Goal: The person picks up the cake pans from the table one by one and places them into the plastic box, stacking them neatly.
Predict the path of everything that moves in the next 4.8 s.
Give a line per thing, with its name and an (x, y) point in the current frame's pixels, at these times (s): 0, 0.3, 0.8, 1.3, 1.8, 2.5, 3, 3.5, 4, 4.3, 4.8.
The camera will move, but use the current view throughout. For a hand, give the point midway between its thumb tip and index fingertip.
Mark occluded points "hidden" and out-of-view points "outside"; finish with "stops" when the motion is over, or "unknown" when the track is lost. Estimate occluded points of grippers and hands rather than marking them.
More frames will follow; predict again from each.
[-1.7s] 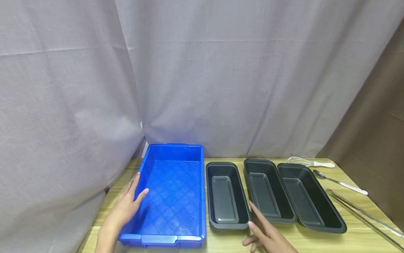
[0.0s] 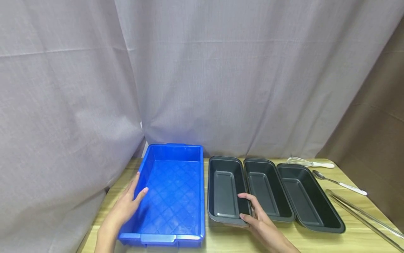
dark metal loaf pan: (229, 191) (228, 181) (201, 169) (175, 171) (171, 177) (166, 183) stops
dark metal loaf pan: (267, 190) (267, 190) (267, 190) (267, 190) (267, 190) (267, 190) (267, 190) (267, 190) (267, 190) (267, 190) (259, 193)
right hand: (246, 203) (246, 195) (219, 182) (191, 180) (188, 184) (184, 190) (187, 193) (215, 193) (286, 215) (288, 212) (281, 217)

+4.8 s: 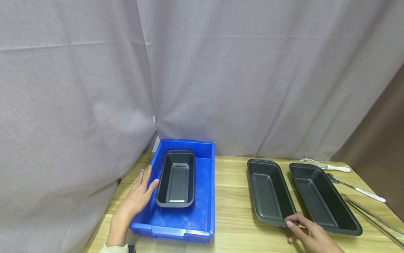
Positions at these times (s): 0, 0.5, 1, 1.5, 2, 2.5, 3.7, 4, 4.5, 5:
dark metal loaf pan: (271, 193) (268, 193) (268, 193) (261, 192) (248, 181) (228, 169) (178, 176) stops
right hand: (292, 219) (285, 201) (285, 201) (279, 202) (265, 193) (246, 182) (196, 185) (194, 185) stops

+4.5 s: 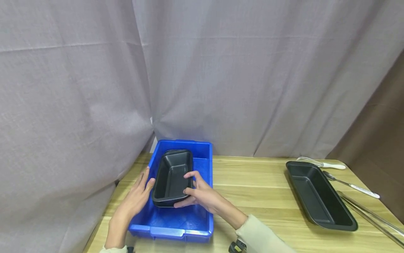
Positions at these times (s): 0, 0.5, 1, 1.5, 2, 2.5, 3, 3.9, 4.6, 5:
dark metal loaf pan: (320, 195) (320, 195) (320, 195) (320, 195) (320, 195) (320, 195) (319, 196) (314, 194) (305, 193) (306, 191)
right hand: (191, 184) (190, 186) (192, 189) (222, 189) (296, 187) (336, 195) (334, 199) (336, 207) (326, 204) (321, 203)

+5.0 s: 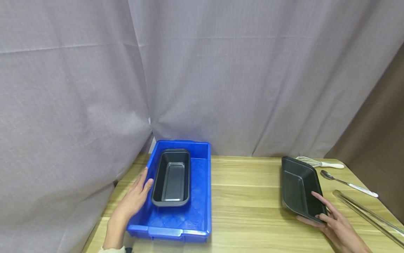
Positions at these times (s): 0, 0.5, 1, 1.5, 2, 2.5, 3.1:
dark metal loaf pan: (302, 190) (285, 185) (256, 176) (225, 168) (190, 170) (176, 175) (172, 175)
right hand: (319, 202) (305, 197) (275, 186) (243, 178) (210, 178) (196, 180) (190, 179)

